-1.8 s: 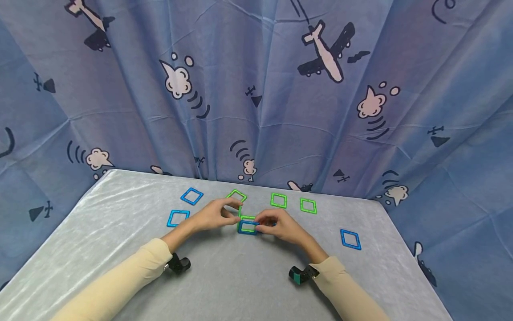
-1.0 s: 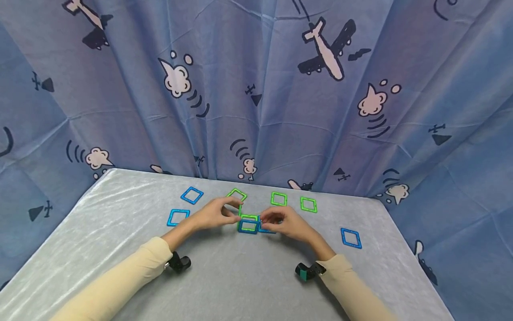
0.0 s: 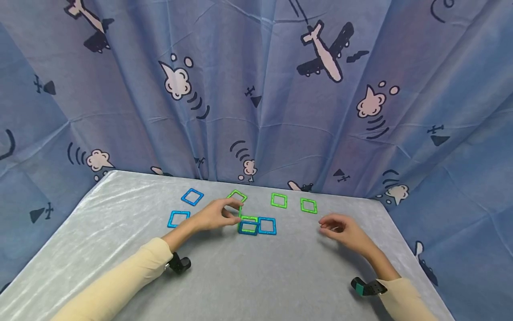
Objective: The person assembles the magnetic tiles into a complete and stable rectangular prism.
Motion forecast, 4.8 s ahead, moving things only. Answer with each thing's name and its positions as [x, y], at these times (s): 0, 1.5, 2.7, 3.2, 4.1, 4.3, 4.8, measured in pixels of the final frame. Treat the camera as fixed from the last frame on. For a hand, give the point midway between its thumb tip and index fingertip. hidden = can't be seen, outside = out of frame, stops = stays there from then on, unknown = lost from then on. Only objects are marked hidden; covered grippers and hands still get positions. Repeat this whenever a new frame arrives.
blue and red square magnetic tile: [351, 239] [351, 239] [352, 237] [343, 228] [308, 226] [301, 227] [289, 227]
right hand: [328, 227] [361, 241] [360, 243] [354, 234] [320, 228] [315, 228] [302, 225]

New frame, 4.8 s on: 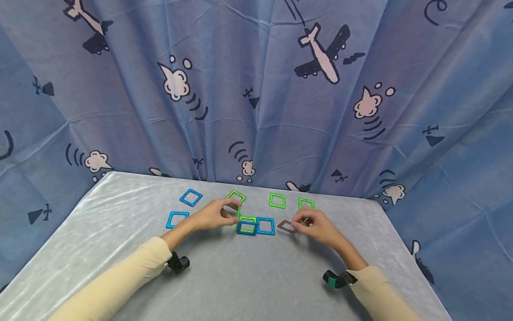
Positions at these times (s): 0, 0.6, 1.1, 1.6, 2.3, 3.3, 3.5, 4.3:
blue and red square magnetic tile: [288, 226] [279, 229] [278, 230] [272, 231] [268, 229] stops
right hand: [301, 225] [292, 223] [289, 223] [283, 224] [278, 224] [276, 223] [277, 224] [281, 230]

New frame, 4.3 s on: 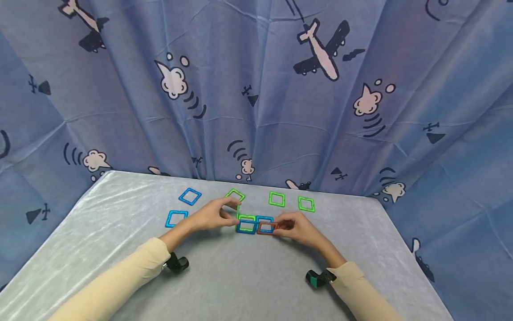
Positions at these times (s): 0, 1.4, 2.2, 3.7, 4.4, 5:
blue and green magnetic tile assembly: [254, 224] [254, 223] [253, 226] [254, 235] stops
blue and red square magnetic tile: [266, 228] [265, 228] [264, 231] [254, 247] [239, 245] [240, 240]
left hand: [249, 213] [248, 213] [248, 211] [256, 212] [264, 212] [253, 230]
right hand: [281, 229] [282, 221] [281, 224] [281, 250] [268, 257] [270, 218]

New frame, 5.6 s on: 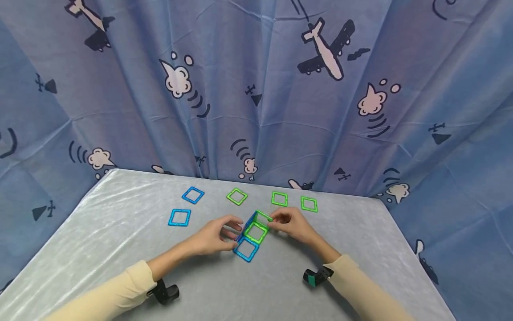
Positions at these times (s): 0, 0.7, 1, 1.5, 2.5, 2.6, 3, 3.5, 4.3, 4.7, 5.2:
blue and red square magnetic tile: [241, 236] [238, 222] stops
left hand: [250, 234] [245, 219] [253, 218] [261, 219] [261, 217] [261, 218] [258, 217] [216, 211] [188, 214] stops
right hand: [277, 223] [279, 239] stops

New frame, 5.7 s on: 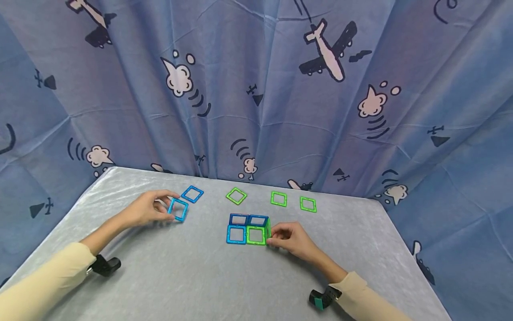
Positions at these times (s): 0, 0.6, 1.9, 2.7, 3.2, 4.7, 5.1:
blue square magnetic tile: [178, 210] [187, 207] [226, 232] [239, 238] [251, 240] [257, 240] [257, 240]
left hand: [186, 208] [195, 204] [231, 226] [246, 232] [256, 236] [264, 236] [264, 236]

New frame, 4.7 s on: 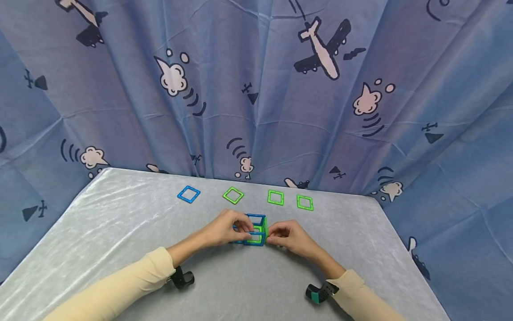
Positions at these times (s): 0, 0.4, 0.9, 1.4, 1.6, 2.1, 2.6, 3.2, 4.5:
left hand: [261, 235] [261, 235] [261, 235] [261, 235] [261, 235] [261, 235] [261, 236] [230, 217] [197, 191]

